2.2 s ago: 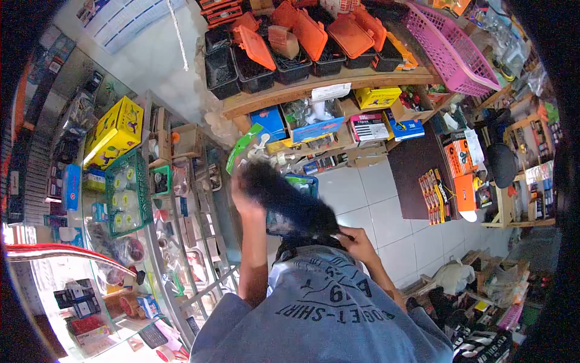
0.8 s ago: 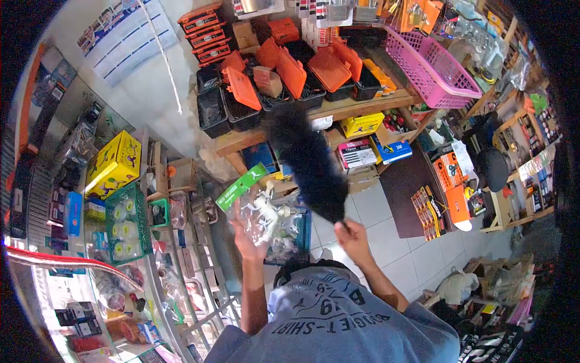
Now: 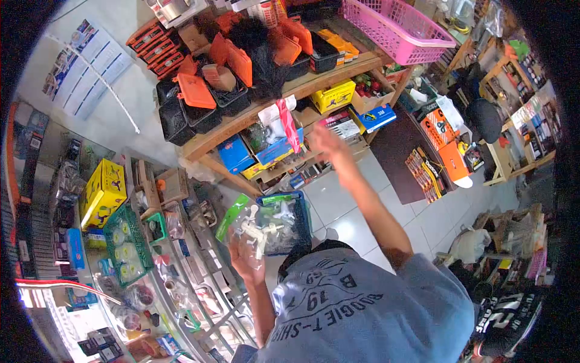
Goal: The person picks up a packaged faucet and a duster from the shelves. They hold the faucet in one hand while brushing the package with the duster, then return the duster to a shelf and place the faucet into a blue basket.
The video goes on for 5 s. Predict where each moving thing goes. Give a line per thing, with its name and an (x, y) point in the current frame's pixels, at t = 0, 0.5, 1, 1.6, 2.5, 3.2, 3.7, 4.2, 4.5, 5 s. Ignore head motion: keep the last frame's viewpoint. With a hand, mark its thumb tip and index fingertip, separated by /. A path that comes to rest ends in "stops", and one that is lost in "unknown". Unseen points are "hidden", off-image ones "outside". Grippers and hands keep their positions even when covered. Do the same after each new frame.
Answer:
bagged faucet with green label: (250, 229) (242, 172) (242, 143) (253, 138) (253, 139) (257, 134) stops
left hand: (230, 243)/(233, 226) (231, 176)/(232, 163) (242, 149)/(218, 143) (254, 135)/(244, 130) (256, 151)/(251, 144) (266, 249)/(266, 247) (282, 216)/(266, 214) (279, 218)/(268, 216) (278, 216)/(268, 213) (276, 215)/(269, 213)
right hand: (316, 142)/(315, 129) (309, 223)/(304, 221) (317, 215)/(315, 211) (294, 203)/(292, 198) (281, 161)/(284, 153) (357, 309)/(357, 311) (363, 261)/(362, 258) (392, 295)/(390, 298) (380, 283)/(378, 282) (382, 284)/(381, 283)

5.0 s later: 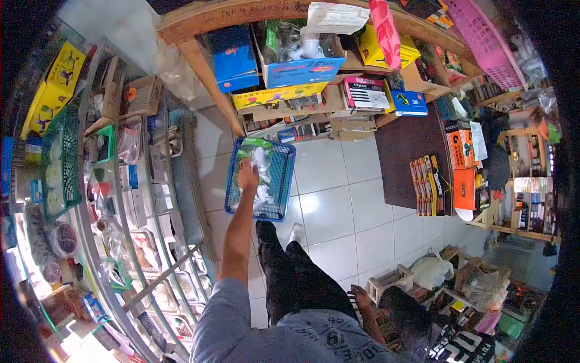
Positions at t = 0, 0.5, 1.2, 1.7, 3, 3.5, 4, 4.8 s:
dark feather duster with pink handle: (379, 7) (379, 7) (379, 7) (379, 7) outside outside (338, 182) (337, 191)
bagged white faucet with green label: (256, 165) (276, 201) (380, 322) (353, 323) (239, 239) (266, 199) (310, 162) (341, 222)
left hand: (255, 166)/(248, 162) (255, 225)/(257, 214) (329, 294)/(331, 257) (312, 288)/(316, 266) (206, 201)/(231, 198) (228, 199)/(229, 170) (244, 178)/(255, 138) (248, 185)/(274, 148)
right hand: (352, 287)/(350, 285) (351, 252)/(347, 244) (389, 292)/(392, 276) (373, 272)/(371, 262) (416, 9)/(383, 8) (420, 91)/(408, 82) (395, 240)/(385, 227) (401, 239)/(391, 228)

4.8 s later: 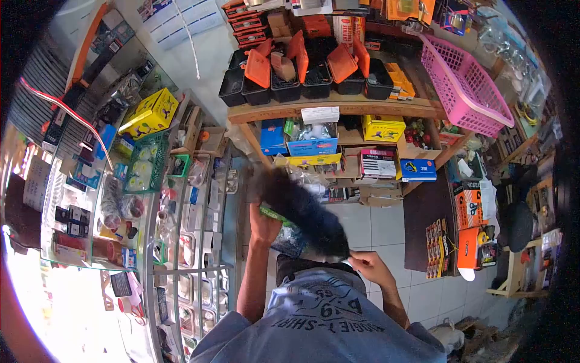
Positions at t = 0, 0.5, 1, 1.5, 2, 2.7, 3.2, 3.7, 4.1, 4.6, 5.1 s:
dark feather duster with pink handle: (310, 220) (325, 212) (331, 209) (329, 212) (355, 179) (350, 185) (349, 185) (358, 181) (349, 191) (337, 195) (334, 204)
bagged white faucet with green label: (270, 205) (282, 194) (294, 198) (293, 206) (333, 252) (328, 247) (320, 242) (327, 240) (325, 240) (319, 246) (321, 261)
left hand: (255, 199)/(270, 186) (263, 200)/(278, 187) (273, 200)/(288, 185) (275, 205)/(287, 189) (314, 229)/(334, 234) (313, 233)/(319, 232) (302, 228)/(309, 226) (306, 227)/(312, 226) (304, 227)/(312, 225) (296, 227)/(307, 224) (293, 247)/(301, 246)
right hand: (351, 260)/(347, 253) (351, 258)/(348, 251) (349, 261)/(346, 254) (353, 260)/(350, 256) (356, 240)/(358, 239) (351, 240)/(358, 241) (347, 249)/(348, 245) (351, 244)/(354, 240) (356, 244)/(354, 249) (342, 251)/(343, 253) (345, 254)/(346, 261)

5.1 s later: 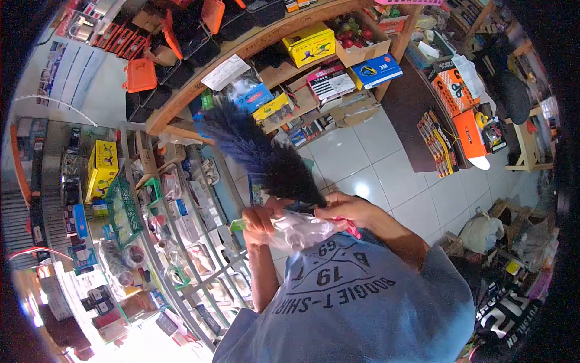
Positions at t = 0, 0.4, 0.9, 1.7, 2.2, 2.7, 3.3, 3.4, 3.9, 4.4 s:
dark feather duster with pink handle: (272, 163) (259, 186) (293, 130) (301, 114) (275, 122) (291, 112) (230, 187) (224, 184) (283, 135) (272, 210)
bagged white faucet with green label: (292, 231) (293, 243) (276, 201) (272, 194) (264, 195) (268, 195) (286, 221) (283, 220) (253, 198) (239, 178)
left hand: (251, 232)/(259, 226) (247, 253)/(261, 252) (250, 222)/(255, 211) (258, 221)/(265, 228) (282, 216)/(257, 199) (285, 216)/(262, 204) (269, 222)/(268, 200) (272, 220)/(278, 201) (237, 210)/(244, 197) (224, 204)/(232, 185)
right hand: (318, 209)/(325, 214) (316, 214)/(317, 225) (311, 204)/(308, 194) (308, 192)/(309, 180) (303, 198)/(308, 183) (304, 203)/(305, 180) (309, 209)/(295, 193) (297, 210)/(283, 190) (334, 178)/(333, 187) (324, 220)/(334, 220)

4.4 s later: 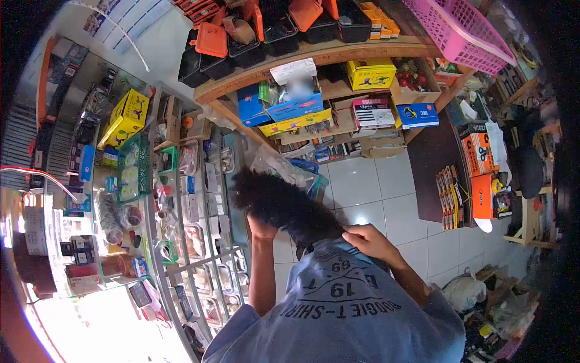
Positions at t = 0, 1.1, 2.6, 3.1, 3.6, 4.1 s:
dark feather duster with pink handle: (297, 214) (308, 185) (302, 199) (321, 209) (328, 194) (322, 194)
bagged white faucet with green label: (276, 174) (263, 192) (254, 189) (282, 154) (275, 188) (274, 191)
left hand: (253, 195)/(267, 179) (238, 198)/(254, 178) (229, 189)/(240, 170) (252, 181)/(261, 165) (253, 181)/(268, 167) (255, 182)/(266, 170)
right hand: (345, 238)/(352, 240) (354, 232)/(356, 239) (359, 233)/(352, 226) (382, 236)/(375, 226) (379, 236)/(374, 227) (371, 238)/(365, 227)

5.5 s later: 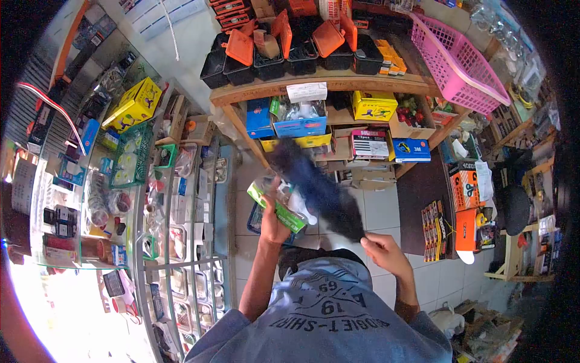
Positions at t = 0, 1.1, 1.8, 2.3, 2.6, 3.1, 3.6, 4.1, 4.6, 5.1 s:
dark feather duster with pink handle: (324, 198) (366, 165) (349, 199) (352, 178) (344, 178) (337, 181) (331, 177) (297, 220) (296, 223) (372, 145)
bagged white faucet with green label: (285, 203) (326, 228) (330, 255) (323, 235) (320, 235) (325, 245) (321, 234) (295, 188) (297, 185) (322, 216)
left hand: (262, 196)/(279, 180) (308, 219)/(325, 212) (319, 279)/(325, 267) (317, 260)/(311, 240) (311, 256)/(305, 246) (300, 251)/(314, 247) (312, 245)/(311, 236) (285, 212)/(281, 203) (285, 213)/(285, 206) (308, 240)/(309, 226)
right hand: (365, 240)/(365, 250) (366, 218)/(367, 230) (353, 251)/(359, 257) (349, 232)/(351, 235) (347, 233)/(350, 239) (347, 236)/(348, 234) (344, 227)/(346, 226) (336, 254)/(335, 240) (341, 253)/(337, 244) (357, 208)/(359, 201)

